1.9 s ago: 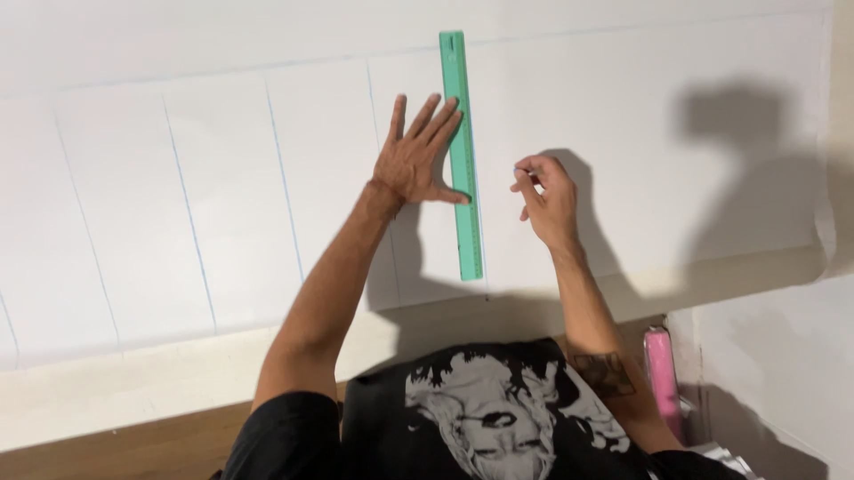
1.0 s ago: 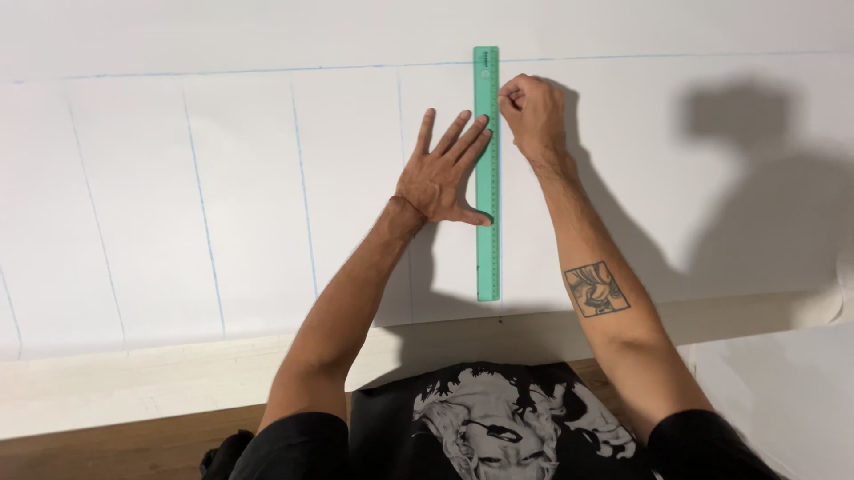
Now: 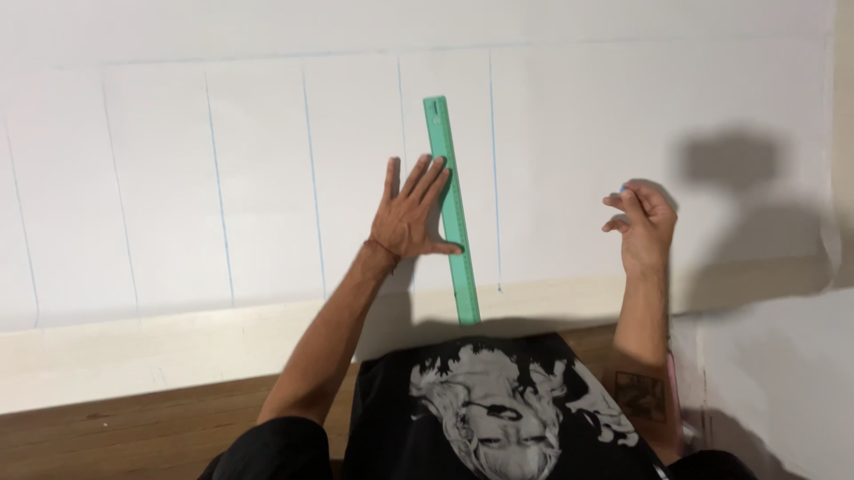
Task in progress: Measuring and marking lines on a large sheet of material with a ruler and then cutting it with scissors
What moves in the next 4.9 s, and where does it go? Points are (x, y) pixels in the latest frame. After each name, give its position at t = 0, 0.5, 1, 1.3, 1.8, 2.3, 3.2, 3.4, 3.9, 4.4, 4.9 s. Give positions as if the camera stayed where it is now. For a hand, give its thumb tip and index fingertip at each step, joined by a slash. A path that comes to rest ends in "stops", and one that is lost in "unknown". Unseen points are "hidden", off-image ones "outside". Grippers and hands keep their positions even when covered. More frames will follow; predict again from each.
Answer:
green plastic ruler: (451, 209) (479, 239) (534, 221) (753, 230) (753, 230) (753, 230) (761, 192) (749, 179) (786, 139) (763, 141) (767, 138)
small blue chalk piece: (623, 189) (501, 270) (578, 289) (645, 260) (690, 257) (698, 249) (703, 255) (713, 251) (708, 238) (700, 233) (692, 229)
left hand: (467, 257)/(451, 170) (463, 255)/(455, 169) (487, 228)/(472, 145) (609, 297)/(620, 238) (316, 315)/(295, 309) (557, 337)/(532, 358) (579, 230)/(577, 171) (571, 204)/(565, 130) (579, 204)/(575, 127) stops
right hand: (626, 191)/(626, 185) (501, 300)/(500, 297) (581, 298)/(572, 294) (652, 259)/(644, 253) (698, 259)/(696, 254) (702, 250)/(700, 244) (706, 261)/(708, 254) (716, 259)/(718, 251) (712, 244)/(714, 237) (703, 238)/(705, 232) (695, 235)/(696, 228)

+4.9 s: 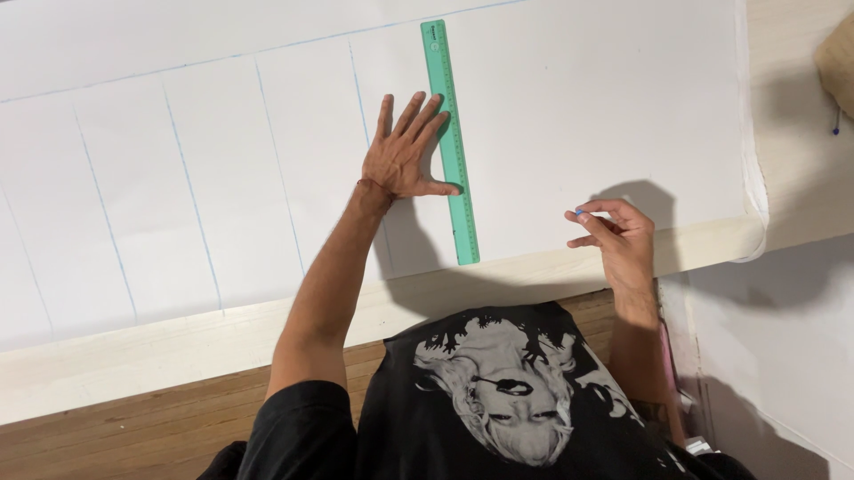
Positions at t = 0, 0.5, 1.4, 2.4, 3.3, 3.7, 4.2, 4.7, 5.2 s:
green plastic ruler: (451, 140) (452, 138) (428, 139) (426, 136) (362, 100) (362, 85) (380, 102) (394, 136) (364, 157)
small blue chalk piece: (579, 211) (573, 208) (534, 188) (521, 153) (452, 79) (445, 25) (477, 194) (514, 210) (540, 159)
left hand: (464, 194)/(448, 113) (464, 194)/(446, 112) (459, 194)/(441, 109) (458, 194)/(441, 109) (458, 198)/(443, 117) (462, 197)/(446, 117) (463, 193)/(449, 109) (467, 192)/(450, 110) (452, 205)/(427, 124)
right hand: (582, 216)/(584, 209) (576, 213)/(578, 206) (537, 190)/(536, 187) (514, 156)/(518, 153) (454, 77)/(450, 80) (448, 22)/(443, 23) (472, 200)/(477, 200) (513, 218)/(514, 209) (541, 161)/(546, 152)

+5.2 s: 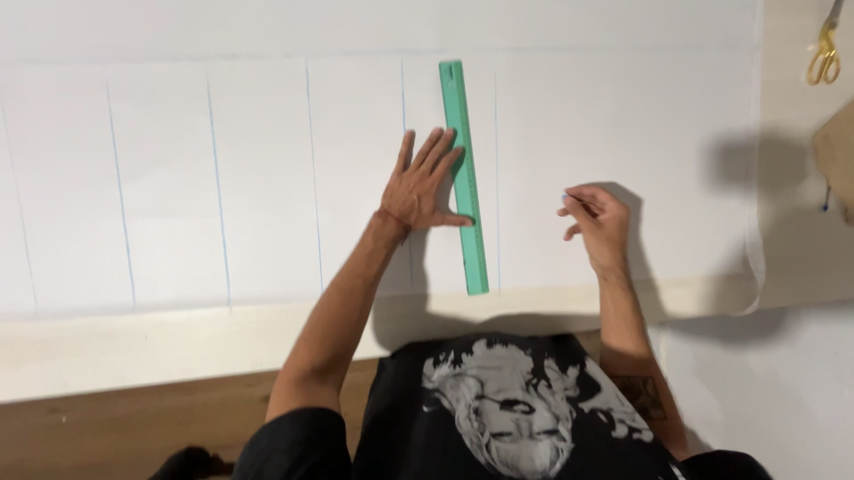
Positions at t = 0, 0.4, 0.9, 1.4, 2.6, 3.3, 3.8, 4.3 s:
green plastic ruler: (464, 177) (533, 173) (581, 159) stops
small blue chalk piece: (564, 196) (651, 281) (755, 257) (731, 244) (680, 187) (588, 110) (594, 112) (590, 119)
left hand: (477, 228)/(463, 148) (541, 219)/(535, 140) (588, 209)/(579, 129) (588, 207)/(579, 127) (583, 209)/(574, 131) stops
right hand: (565, 198)/(570, 189) (655, 283)/(658, 277) (759, 260)/(762, 254) (733, 249)/(736, 243) (682, 190)/(686, 183) (588, 114)/(586, 109) (594, 114)/(593, 112) (590, 119)/(587, 122)

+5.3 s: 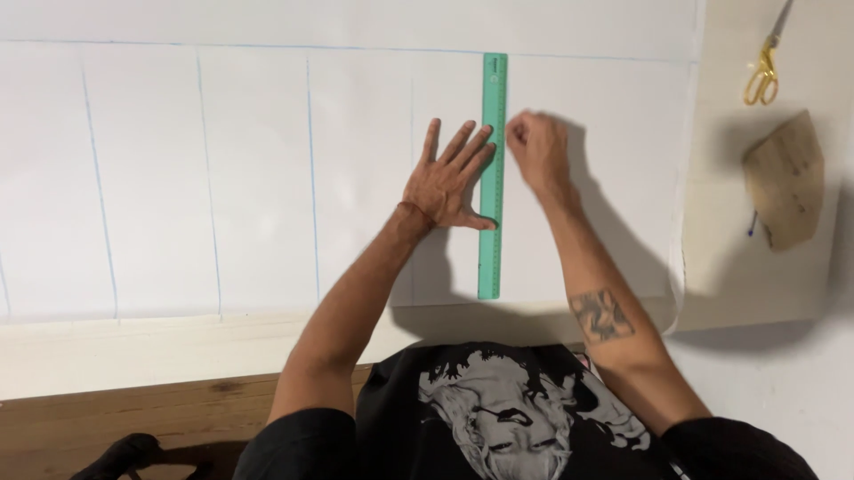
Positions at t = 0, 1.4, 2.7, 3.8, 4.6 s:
green plastic ruler: (492, 176) (494, 176) (532, 198) (589, 177) (586, 176)
small blue chalk piece: (508, 131) (512, 62) (688, 279) (738, 260) (719, 227)
left hand: (501, 230)/(494, 145) (498, 230)/(495, 142) (534, 246)/(534, 162) (593, 228)/(591, 144) (592, 225)/(587, 141)
right hand: (503, 130)/(508, 130) (515, 66)/(511, 69) (684, 283)/(692, 278) (741, 264)/(746, 258) (722, 232)/(727, 227)

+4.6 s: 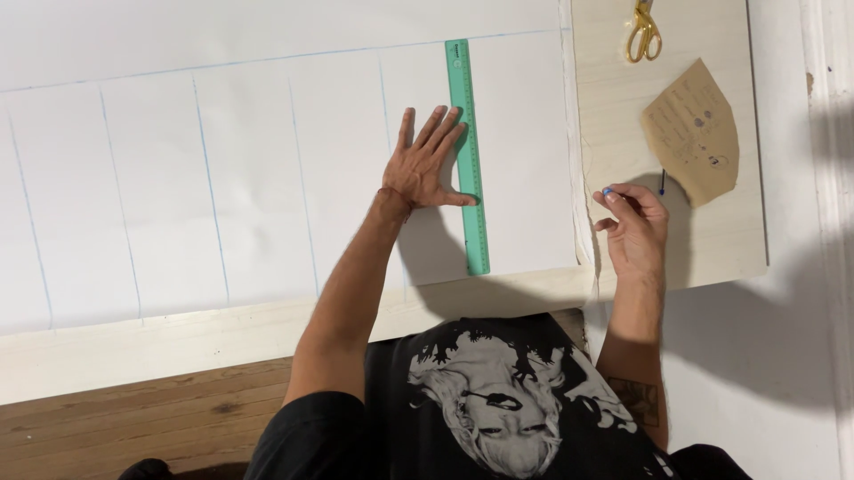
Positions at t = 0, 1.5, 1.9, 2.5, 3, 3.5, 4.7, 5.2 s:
green plastic ruler: (468, 157) (473, 159) (476, 159) (478, 153) (478, 156) (478, 159) (495, 172) (603, 168)
small blue chalk piece: (607, 191) (481, 91) (475, 42) (505, 270) (497, 136) (482, 56) (641, 168) (638, 168)
left hand: (480, 203)/(465, 124) (481, 202)/(467, 125) (482, 207)/(469, 125) (486, 201)/(472, 120) (484, 204)/(471, 123) (486, 204)/(472, 124) (510, 220)/(493, 143) (625, 215)/(626, 152)
right hand: (610, 194)/(615, 189) (479, 94)/(478, 88) (475, 40)/(472, 42) (501, 279)/(502, 275) (493, 140)/(496, 134) (477, 57)/(480, 53) (639, 172)/(646, 161) (648, 78)/(649, 66)

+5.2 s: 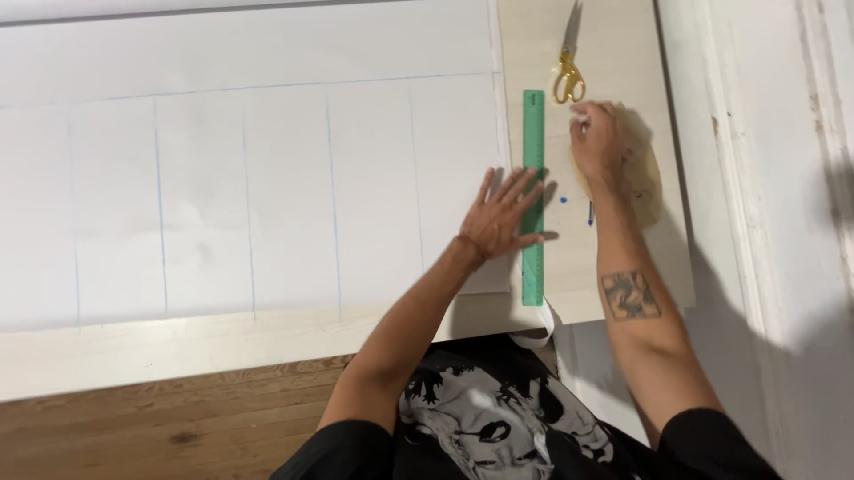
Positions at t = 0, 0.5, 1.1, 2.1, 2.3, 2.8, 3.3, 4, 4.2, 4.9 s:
gold-handled scissors: (568, 60) (571, 61) (553, 142) (561, 303) (544, 308) (514, 278) (515, 264) (515, 261) (516, 259) (514, 250)
left hand: (550, 242)/(548, 182) (473, 306)/(482, 279) (446, 312)/(449, 291) (503, 297)/(509, 274) (498, 278)/(498, 270) (504, 281)/(509, 267) (505, 281)/(507, 272) (505, 281)/(507, 270) (515, 290)/(510, 274) (516, 311)/(517, 265)
right hand: (572, 117)/(572, 106) (565, 88)/(586, 72) (545, 159)/(548, 145) (555, 321)/(541, 335) (553, 322)/(535, 346) (510, 293)/(490, 302) (508, 270)/(497, 298) (509, 271)/(496, 286) (513, 265)/(496, 288) (507, 252)/(495, 282)

